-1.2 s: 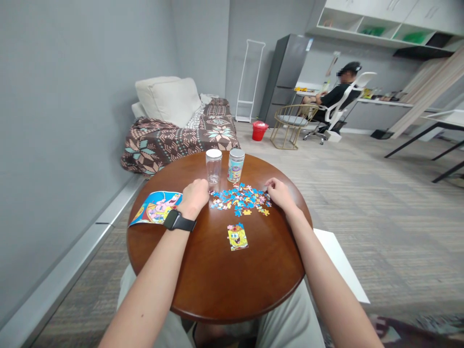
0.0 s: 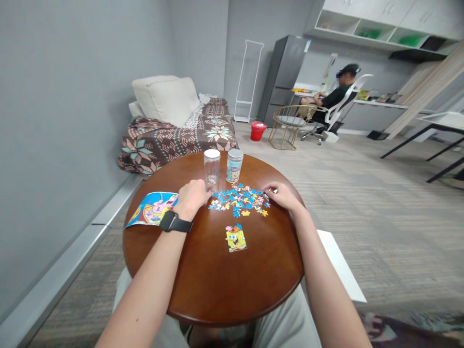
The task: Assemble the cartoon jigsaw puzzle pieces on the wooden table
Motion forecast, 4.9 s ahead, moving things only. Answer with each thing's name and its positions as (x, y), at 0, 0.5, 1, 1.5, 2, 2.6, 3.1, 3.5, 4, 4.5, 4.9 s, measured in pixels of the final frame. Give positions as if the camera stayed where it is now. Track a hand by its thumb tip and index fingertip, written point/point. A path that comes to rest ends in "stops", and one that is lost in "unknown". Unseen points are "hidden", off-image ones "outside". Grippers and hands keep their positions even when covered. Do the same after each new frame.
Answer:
left hand: (212, 194)/(204, 194) (213, 198)/(204, 195) (208, 195)/(203, 194) (205, 194)/(208, 196) (203, 193)/(206, 195) (205, 194)/(207, 195) (202, 193)/(203, 193) (210, 198)/(204, 196) (211, 200)/(206, 197) (207, 198)/(205, 198) (212, 195)/(205, 195)
right hand: (268, 191)/(262, 192) (264, 195)/(250, 194) (256, 192)/(246, 189) (245, 194)/(237, 189) (241, 194)/(234, 189) (243, 191)/(238, 192) (245, 195)/(239, 194) (244, 196)/(241, 198) (245, 196)/(244, 198) (242, 203)/(241, 201) (248, 196)/(246, 197)

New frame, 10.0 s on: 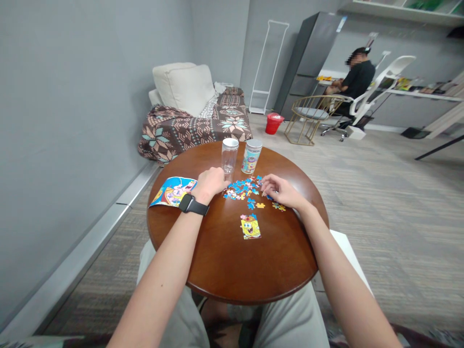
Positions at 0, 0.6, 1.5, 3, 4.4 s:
left hand: (228, 184)/(221, 183) (229, 183)/(222, 183) (229, 184)/(222, 184) (228, 183)/(222, 184) (227, 184)/(230, 186)
right hand: (267, 193)/(262, 185) (268, 191)/(264, 184) (265, 191)/(262, 186) (288, 184)/(281, 179) (264, 183)/(255, 182)

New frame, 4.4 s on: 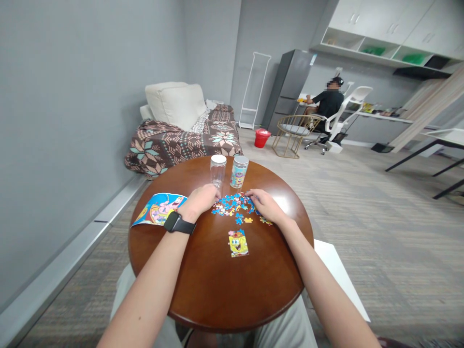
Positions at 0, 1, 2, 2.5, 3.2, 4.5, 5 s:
blue puzzle piece: (239, 220) (239, 220) (239, 220) (239, 220) (241, 220) (247, 214) (248, 214)
yellow puzzle piece: (248, 219) (249, 214) (251, 209) (251, 209) (251, 209) hidden hidden
left hand: (216, 199)/(220, 201) (222, 206)/(221, 202) (221, 209)/(219, 206) (222, 211)/(220, 209) (223, 211)/(221, 208) (224, 201)/(225, 203) (223, 200)/(225, 204)
right hand: (252, 197)/(244, 197) (247, 213)/(243, 203) (241, 215)/(240, 214) (242, 217)/(241, 214) (242, 221)/(242, 215) (246, 208)/(245, 211) (247, 207)/(245, 211)

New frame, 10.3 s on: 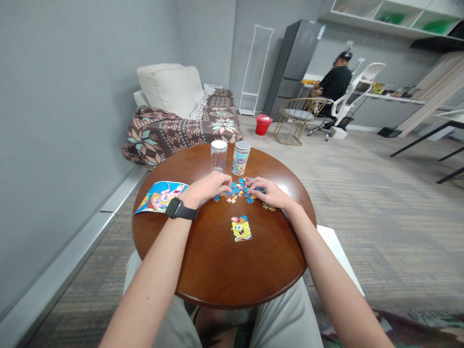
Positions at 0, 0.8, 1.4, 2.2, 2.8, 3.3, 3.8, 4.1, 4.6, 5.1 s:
left hand: (230, 189)/(228, 193) (227, 189)/(229, 194) (226, 190)/(228, 194) (224, 190)/(227, 194) (212, 184)/(218, 187) (207, 186)/(210, 187) (215, 190)/(216, 192) (216, 195)/(212, 190) (220, 193)/(215, 191) (218, 188)/(219, 190)
right hand: (251, 192)/(249, 196) (251, 199)/(248, 198) (249, 203)/(249, 200) (271, 182)/(263, 179) (251, 188)/(244, 183) (249, 189)/(242, 185) (248, 189)/(242, 187) (262, 181)/(256, 179) (266, 180)/(261, 177) (268, 181)/(264, 176)

